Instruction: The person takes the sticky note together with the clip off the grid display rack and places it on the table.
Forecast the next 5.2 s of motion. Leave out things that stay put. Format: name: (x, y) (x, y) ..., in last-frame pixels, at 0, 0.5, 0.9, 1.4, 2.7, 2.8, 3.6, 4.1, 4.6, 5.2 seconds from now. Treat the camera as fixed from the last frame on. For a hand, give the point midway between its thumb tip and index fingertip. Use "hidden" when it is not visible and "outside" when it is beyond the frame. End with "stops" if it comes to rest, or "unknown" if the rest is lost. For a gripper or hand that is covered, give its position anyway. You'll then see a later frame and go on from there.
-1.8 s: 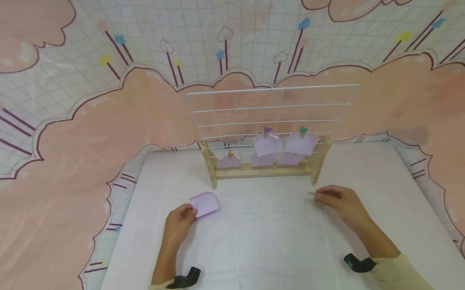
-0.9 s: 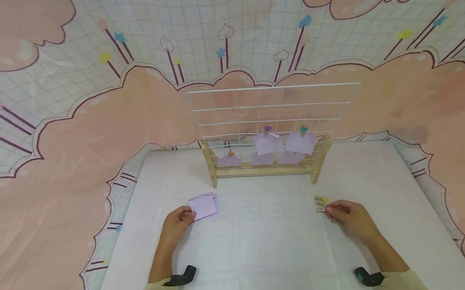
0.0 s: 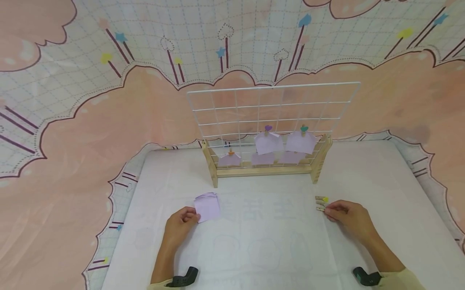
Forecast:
left hand: (193, 214) (195, 217) (194, 216) (193, 216) (208, 188) (214, 182) (247, 149) (255, 147) (257, 147) (254, 150)
right hand: (320, 209) (320, 209) (320, 209) (320, 209) (303, 185) (298, 181) (264, 135) (261, 128) stops

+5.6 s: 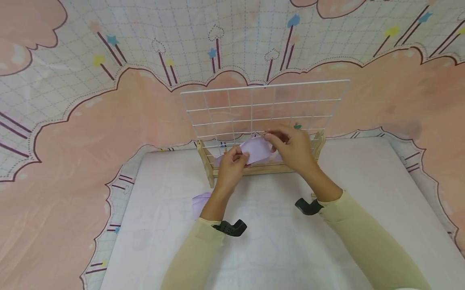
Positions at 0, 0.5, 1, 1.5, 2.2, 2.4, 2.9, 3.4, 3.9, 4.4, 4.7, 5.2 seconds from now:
purple sticky note: (256, 150) (251, 156) (235, 163) (218, 175) (200, 194) (198, 198) (196, 205) (200, 214) (201, 216) (202, 216) stops
wooden clip with purple decoration: (264, 135) (282, 150) (298, 162) (310, 173) (317, 189) (318, 195) (318, 208) (318, 212) stops
left hand: (243, 154) (236, 161) (222, 168) (207, 182) (190, 200) (187, 203) (185, 209) (187, 217) stops
right hand: (261, 134) (281, 149) (296, 163) (308, 174) (314, 191) (316, 196) (317, 207) (316, 213) stops

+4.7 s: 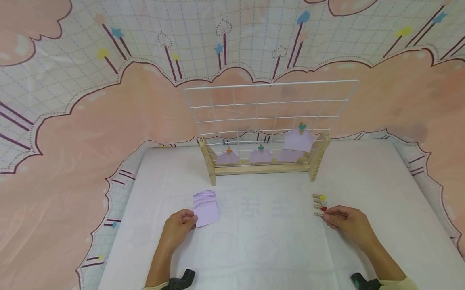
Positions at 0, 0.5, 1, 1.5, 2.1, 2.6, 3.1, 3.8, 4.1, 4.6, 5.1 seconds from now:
left hand: (191, 217) (191, 217) (191, 218) (193, 212) (218, 190) (250, 169) (274, 145) (285, 138) (288, 144) (287, 144) (282, 147)
right hand: (318, 215) (318, 214) (319, 214) (321, 208) (316, 183) (306, 151) (297, 126) (295, 123) (294, 125) (295, 124) (300, 126)

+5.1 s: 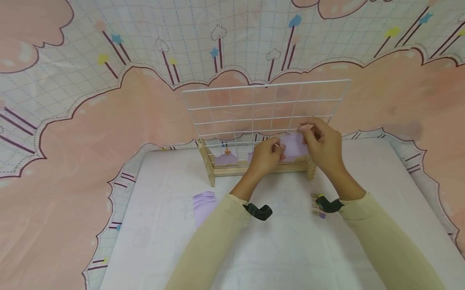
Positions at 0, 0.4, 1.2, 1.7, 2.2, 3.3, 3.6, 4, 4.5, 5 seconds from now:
purple sticky note: (293, 145) (282, 148) (252, 160) (242, 168) (234, 175) (221, 189) (218, 197) (215, 206) (209, 212) (206, 216)
wooden clip with teal decoration: (300, 129) (303, 141) (312, 162) (308, 174) (306, 181) (305, 190) stops
left hand: (279, 147) (267, 153) (236, 168) (227, 176) (221, 182) (207, 197) (204, 205) (201, 214) (195, 218) (192, 222)
right hand: (295, 125) (302, 139) (309, 161) (304, 174) (304, 180) (304, 190) stops

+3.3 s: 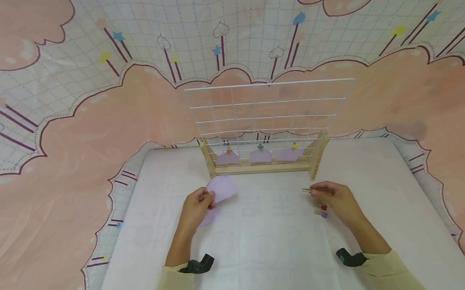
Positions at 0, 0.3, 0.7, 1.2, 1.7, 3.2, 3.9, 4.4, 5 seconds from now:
purple sticky note: (222, 188) (219, 196) (216, 206) (210, 211) (207, 214) (210, 217) (211, 216) (211, 216) (215, 216)
left hand: (209, 196) (205, 204) (202, 212) (196, 216) (193, 221) (196, 223) (196, 224) (196, 221) (193, 220)

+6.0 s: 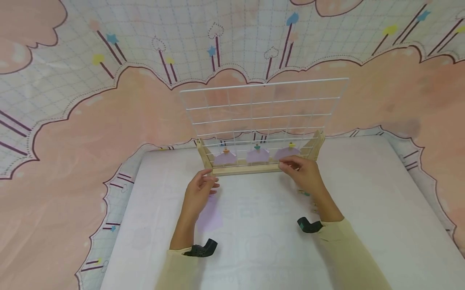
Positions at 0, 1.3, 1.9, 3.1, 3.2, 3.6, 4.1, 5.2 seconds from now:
purple sticky note: (225, 160) (220, 159) (223, 159) (229, 165) (229, 165) (226, 170) (224, 178) (219, 199)
wooden clip with orange decoration: (226, 151) (226, 151) (226, 151) (237, 155) (238, 156) (251, 163) (264, 165) (295, 182)
left hand: (208, 173) (216, 159) (215, 161) (216, 164) (216, 164) (213, 168) (211, 177) (206, 199)
right hand: (275, 164) (220, 150) (220, 149) (232, 153) (235, 154) (247, 154) (262, 163) (294, 181)

